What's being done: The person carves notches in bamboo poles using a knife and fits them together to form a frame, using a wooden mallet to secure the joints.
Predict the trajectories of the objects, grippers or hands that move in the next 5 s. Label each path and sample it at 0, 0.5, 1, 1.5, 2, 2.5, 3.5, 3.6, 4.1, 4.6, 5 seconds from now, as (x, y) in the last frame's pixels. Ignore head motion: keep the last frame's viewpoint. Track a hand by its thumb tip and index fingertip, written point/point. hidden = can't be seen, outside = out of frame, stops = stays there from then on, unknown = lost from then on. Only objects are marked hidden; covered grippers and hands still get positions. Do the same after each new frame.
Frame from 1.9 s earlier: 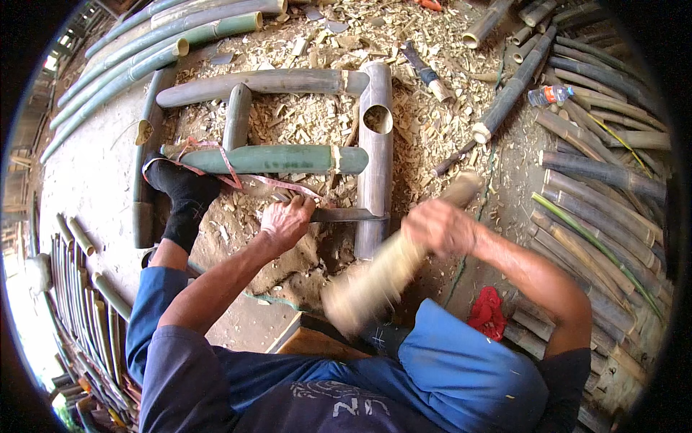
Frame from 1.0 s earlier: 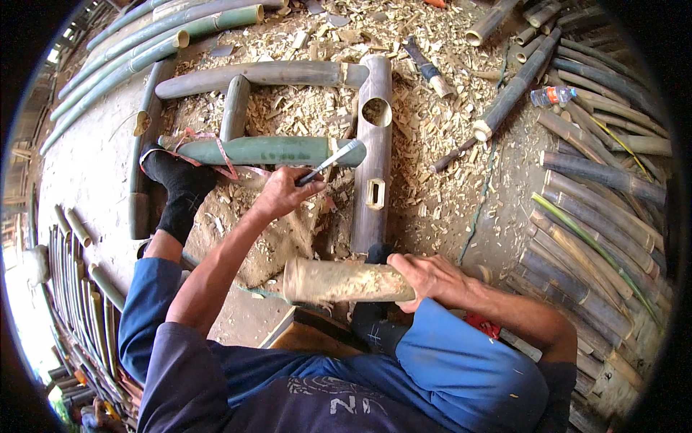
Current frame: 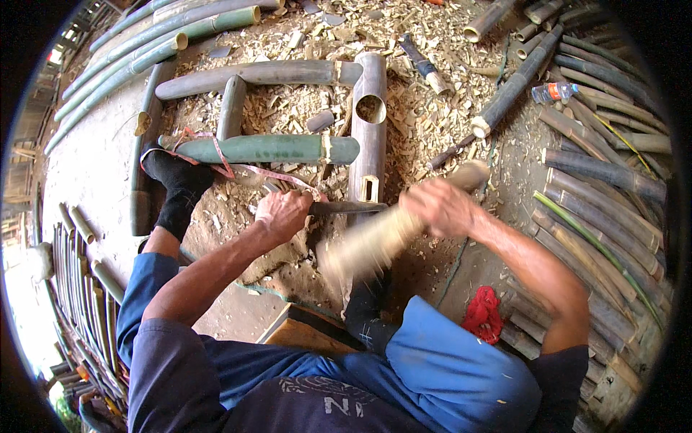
pale wooden club mallet: (400, 225) (390, 251) (376, 279) (454, 199) (436, 200) (426, 187) (413, 225) (443, 191) (456, 205) (459, 200) (457, 200)
long straight knife: (333, 207) (331, 206) (334, 201) (332, 170) (326, 171) (329, 169) (320, 175) (318, 184) (344, 174) stops
left hand: (299, 210)/(298, 203) (295, 214)/(297, 200) (312, 217)/(323, 202) (317, 177)/(293, 178) (312, 176)/(289, 173) (313, 176)/(288, 173) (309, 180)/(285, 175) (303, 189)/(287, 177) (333, 181)/(307, 179) stops
right hand: (422, 226)/(405, 196) (418, 239)/(402, 217) (408, 294)/(386, 251) (442, 228)/(452, 191) (424, 236)/(443, 195) (408, 231)/(434, 190) (413, 249)/(422, 203) (435, 225)/(445, 180) (444, 229)/(460, 189) (447, 232)/(464, 191) (446, 235)/(463, 196)

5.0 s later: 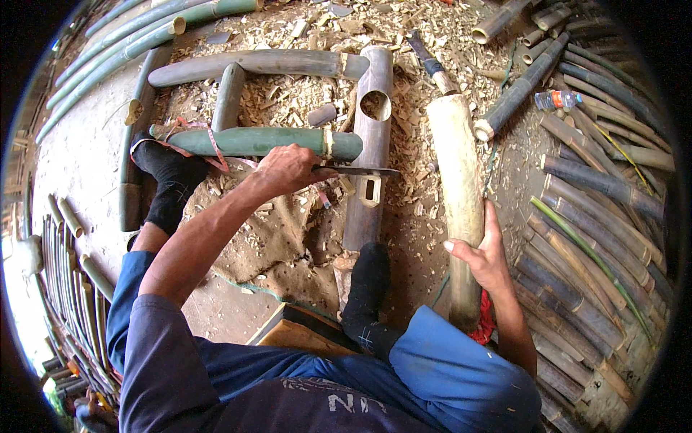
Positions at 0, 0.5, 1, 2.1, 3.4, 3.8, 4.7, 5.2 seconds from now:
pale wooden club mallet: (463, 206) (461, 197) (460, 212) (464, 227) (401, 217) (393, 227) (444, 153) (426, 203)
long straight knife: (346, 170) (344, 169) (346, 170) (329, 185) (319, 204) (320, 202) (322, 144) (325, 167)
left hand: (333, 177)/(309, 172) (331, 176)/(299, 171) (334, 177)/(306, 171) (317, 194)/(301, 184) (283, 204)/(284, 197) (285, 198)/(287, 190) (312, 168)/(304, 166) (311, 174)/(284, 169)
right hand: (451, 241)/(469, 202) (449, 236)/(478, 187) (441, 240)/(470, 205) (450, 256)/(468, 216) (414, 217)/(395, 194) (407, 228)/(389, 211) (429, 189)/(449, 153) (414, 227)/(440, 190)

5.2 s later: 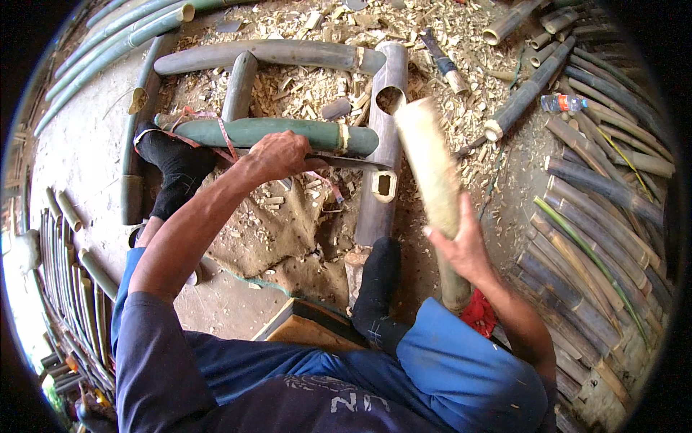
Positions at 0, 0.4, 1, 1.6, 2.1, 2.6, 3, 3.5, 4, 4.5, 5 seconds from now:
pale wooden club mallet: (440, 200) (426, 222) (440, 187) (452, 193) (413, 202) (392, 231) (423, 139) (428, 201) (432, 211) (471, 207) (455, 223)
long straight knife: (337, 161) (340, 163) (333, 167) (334, 202) (328, 193) (331, 193) (335, 151) (336, 167) (327, 179) (361, 167) (361, 168)
left hand: (324, 168)/(295, 162) (327, 167)/(297, 158) (320, 171)/(288, 171) (310, 211)/(309, 187) (293, 193)/(300, 186) (295, 192)/(300, 182) (317, 174)/(311, 168) (322, 173)/(296, 167) (318, 183)/(292, 175) (349, 174)/(318, 168) (348, 174)/(319, 167)
right hand: (428, 224)/(453, 188) (418, 247)/(440, 201) (430, 227)/(444, 179) (443, 220)/(466, 178) (430, 217)/(410, 181) (417, 234)/(390, 211) (432, 183)/(449, 140) (421, 231)/(447, 187) (430, 239)/(443, 185) (461, 227)/(479, 191) (445, 248)/(469, 211)

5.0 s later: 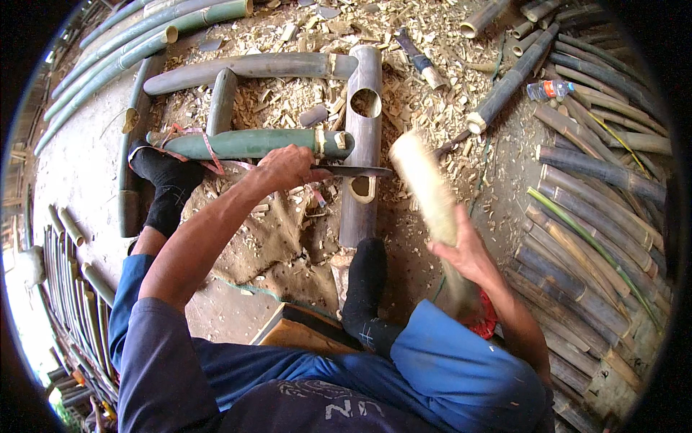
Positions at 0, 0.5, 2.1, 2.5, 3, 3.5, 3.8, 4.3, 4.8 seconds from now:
pale wooden club mallet: (440, 219) (453, 207) (460, 185) (443, 221) (460, 203) (444, 227) (452, 203) (410, 226) (468, 132)
long straight knife: (342, 171) (335, 207) (343, 174) (339, 176) (343, 175) (341, 174) (341, 211) (338, 197) (335, 142)
left hand: (329, 178)/(302, 173) (307, 211)/(306, 195) (333, 181)/(319, 185) (329, 184)/(316, 187) (330, 183)/(317, 186) (325, 186)/(306, 184) (313, 221)/(318, 193) (300, 202)/(304, 191) (317, 161)/(303, 163)
right hand: (430, 245)/(455, 205) (440, 236)/(461, 195) (452, 201)/(463, 176) (437, 237)/(458, 194) (441, 239)/(460, 200) (441, 252)/(461, 208) (442, 237)/(468, 190) (428, 236)/(406, 200) (452, 166)/(476, 129)

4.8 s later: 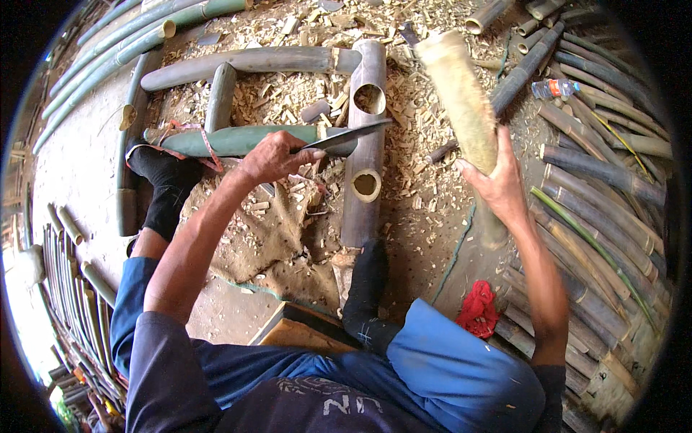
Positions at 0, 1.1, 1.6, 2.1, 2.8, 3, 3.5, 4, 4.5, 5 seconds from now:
pale wooden club mallet: (476, 132) (409, 199) (447, 209) (443, 242) (463, 239) stops
long straight knife: (337, 139) (318, 174) (332, 201) (273, 137) (494, 192) (491, 192) (484, 175) stops
curved carving knife with wrapped handle: (410, 35) (410, 35) (410, 35) (410, 35) (410, 35) (410, 35) (410, 35) (410, 35) (410, 35) (428, 52)
small purple-grey bamboo offcut: (316, 110) (316, 110) (316, 110) (316, 110) (316, 110) (316, 110) (316, 110) (316, 110) (312, 113) outside
left hand: (319, 158)/(305, 160) (301, 179)/(273, 173) (307, 214)/(314, 185) (286, 165)/(285, 159) (390, 214)/(372, 180) (300, 198)/(288, 180) (154, 265)/(159, 246) (301, 103)/(309, 87) (306, 109)/(320, 103) (297, 21)/(277, 9)
right hand: (457, 166)/(483, 129) (412, 229)/(422, 183) (437, 230)/(461, 199) (427, 266)/(454, 246) (475, 209)/(480, 205) (485, 211)/(490, 211) (444, 239)/(461, 228) (386, 254)/(389, 239) (431, 100)/(435, 94) (429, 76)/(436, 70)

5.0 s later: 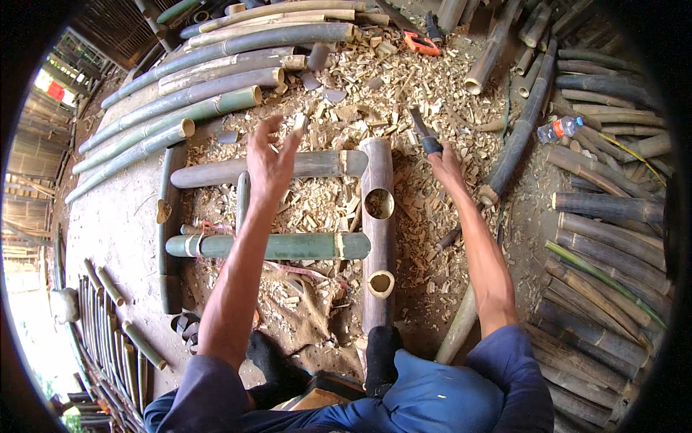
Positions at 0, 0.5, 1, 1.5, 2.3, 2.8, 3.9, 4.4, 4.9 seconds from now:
curved carving knife with wrapped handle: (430, 143) (472, 260) (370, 260) (394, 308) (400, 309) (415, 274) (416, 290) (381, 347) (435, 285)
left hand: (305, 136)/(285, 121) (362, 279)/(359, 255) (328, 309)/(327, 289) (343, 332)/(340, 305) (421, 341)/(462, 303) (426, 284)/(443, 242) (440, 296)/(425, 256) (397, 321)/(411, 288) (333, 391)/(315, 377)
right hand: (436, 159)/(443, 150) (461, 242)/(460, 232) (337, 224)/(346, 192) (351, 242)/(360, 231) (408, 295)/(409, 287) (425, 283)/(420, 265) (426, 294)/(423, 282) (384, 304)/(382, 305) (440, 242)/(431, 253)

